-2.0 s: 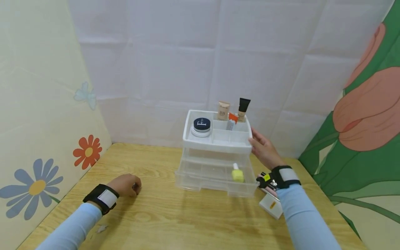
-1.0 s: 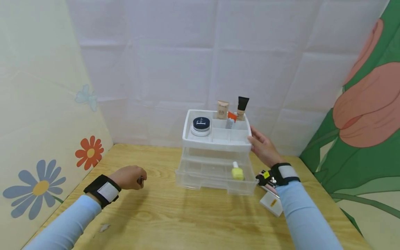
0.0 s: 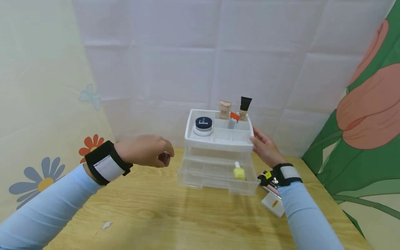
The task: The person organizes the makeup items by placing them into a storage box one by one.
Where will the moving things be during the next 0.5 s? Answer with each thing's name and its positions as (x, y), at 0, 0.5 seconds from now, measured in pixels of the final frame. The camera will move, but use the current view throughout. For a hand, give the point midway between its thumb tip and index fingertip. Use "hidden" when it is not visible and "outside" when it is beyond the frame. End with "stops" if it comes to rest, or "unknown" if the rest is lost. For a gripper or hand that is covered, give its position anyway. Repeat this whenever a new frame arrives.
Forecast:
dark red nail polish bottle: (164, 158) (185, 150)
left hand: (173, 162) (195, 158)

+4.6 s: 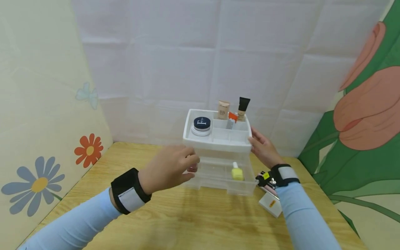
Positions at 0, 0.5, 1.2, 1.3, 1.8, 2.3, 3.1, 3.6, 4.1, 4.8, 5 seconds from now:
clear plastic top drawer: (216, 177) (216, 177) (215, 178) (216, 178) (216, 176) (216, 172) (216, 162) (216, 156) stops
left hand: (203, 170) (209, 182) (211, 183) (211, 182) (212, 180) (213, 176) (214, 164) (215, 159) (215, 155) stops

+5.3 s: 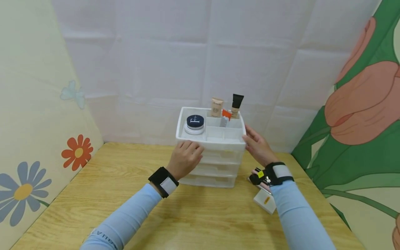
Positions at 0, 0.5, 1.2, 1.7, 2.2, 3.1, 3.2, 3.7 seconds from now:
left hand: (210, 151) (209, 151) (204, 147) (189, 124) (187, 123) (190, 126) stops

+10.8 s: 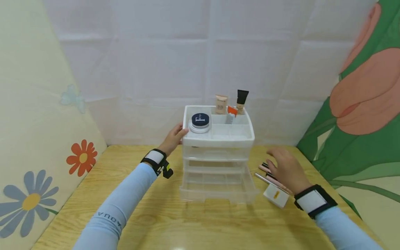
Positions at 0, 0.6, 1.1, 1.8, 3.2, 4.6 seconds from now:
black cosmetic tube: (267, 165) (267, 165) (268, 166) (268, 163) (263, 157) (215, 185)
right hand: (275, 157) (277, 163) (277, 167) (277, 164) (271, 160) (220, 186)

